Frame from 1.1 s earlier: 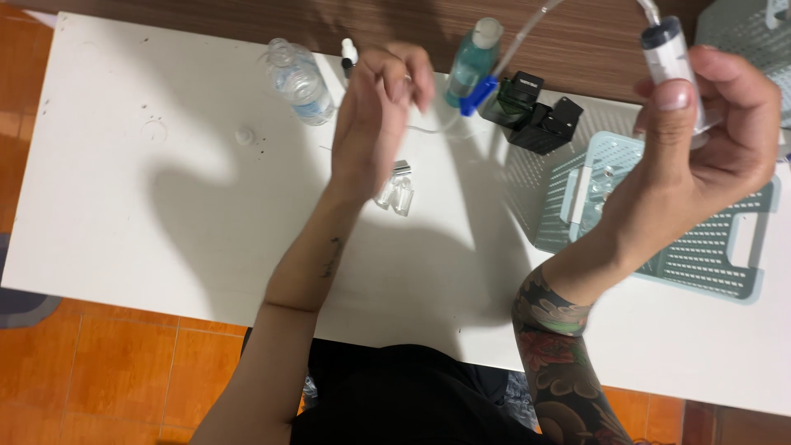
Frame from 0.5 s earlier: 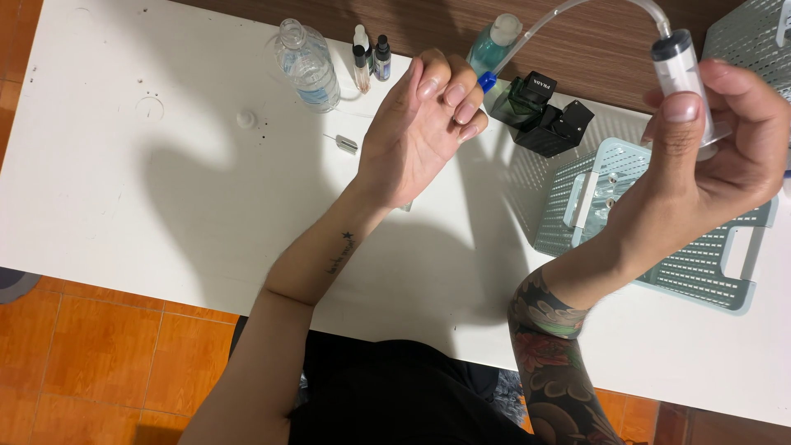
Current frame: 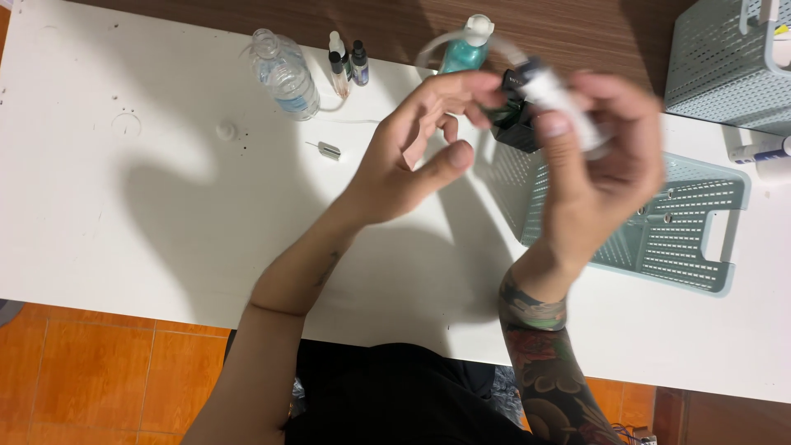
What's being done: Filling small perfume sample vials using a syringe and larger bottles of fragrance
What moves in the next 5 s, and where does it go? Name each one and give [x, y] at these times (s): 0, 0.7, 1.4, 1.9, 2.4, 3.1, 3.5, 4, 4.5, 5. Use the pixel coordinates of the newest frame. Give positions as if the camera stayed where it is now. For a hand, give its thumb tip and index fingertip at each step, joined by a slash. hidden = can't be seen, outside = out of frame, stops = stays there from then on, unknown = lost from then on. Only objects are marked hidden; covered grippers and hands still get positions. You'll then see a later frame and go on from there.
clear plastic syringe with tube: [552, 101] [456, 95] [463, 108] [464, 108] [456, 107] [449, 103] [443, 99] [438, 97] [435, 95] [432, 94]
left hand: [464, 148]/[480, 90] [422, 95]/[442, 53] [433, 104]/[449, 81] [432, 102]/[447, 76] [430, 99]/[440, 76] [420, 99]/[416, 122] [414, 96]/[422, 73] [408, 93]/[415, 68] [404, 92]/[412, 62] [398, 89]/[405, 60]
right hand: [550, 109]/[588, 82] [506, 123]/[526, 117] [519, 128]/[543, 130] [523, 131]/[553, 130] [530, 136]/[569, 139] [540, 138]/[581, 140] [544, 139]/[586, 142] [552, 140]/[592, 142] [557, 140]/[599, 144] [562, 141]/[603, 145]

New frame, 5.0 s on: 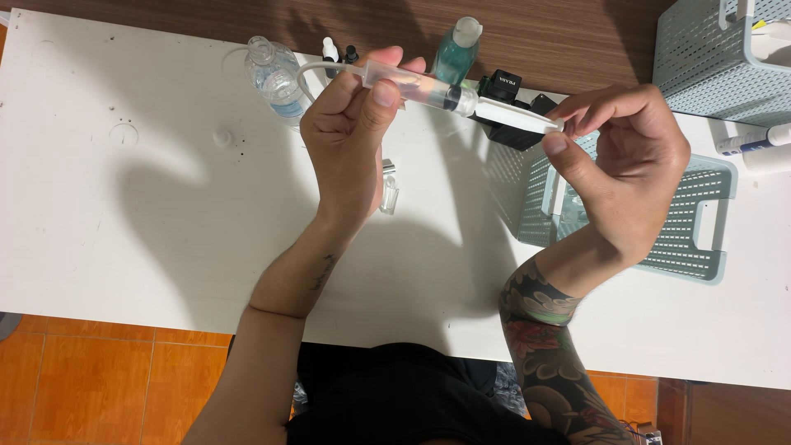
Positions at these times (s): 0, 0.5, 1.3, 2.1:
clear plastic syringe with tube: [421, 89] [422, 91] [429, 104] [417, 116]
left hand: [388, 84]/[395, 57] [389, 86]/[396, 63] [406, 107]/[408, 82] [403, 110]/[433, 83]
right hand: [550, 131]/[589, 133] [553, 132]/[594, 134] [572, 151]/[578, 145] [428, 232]/[441, 160]

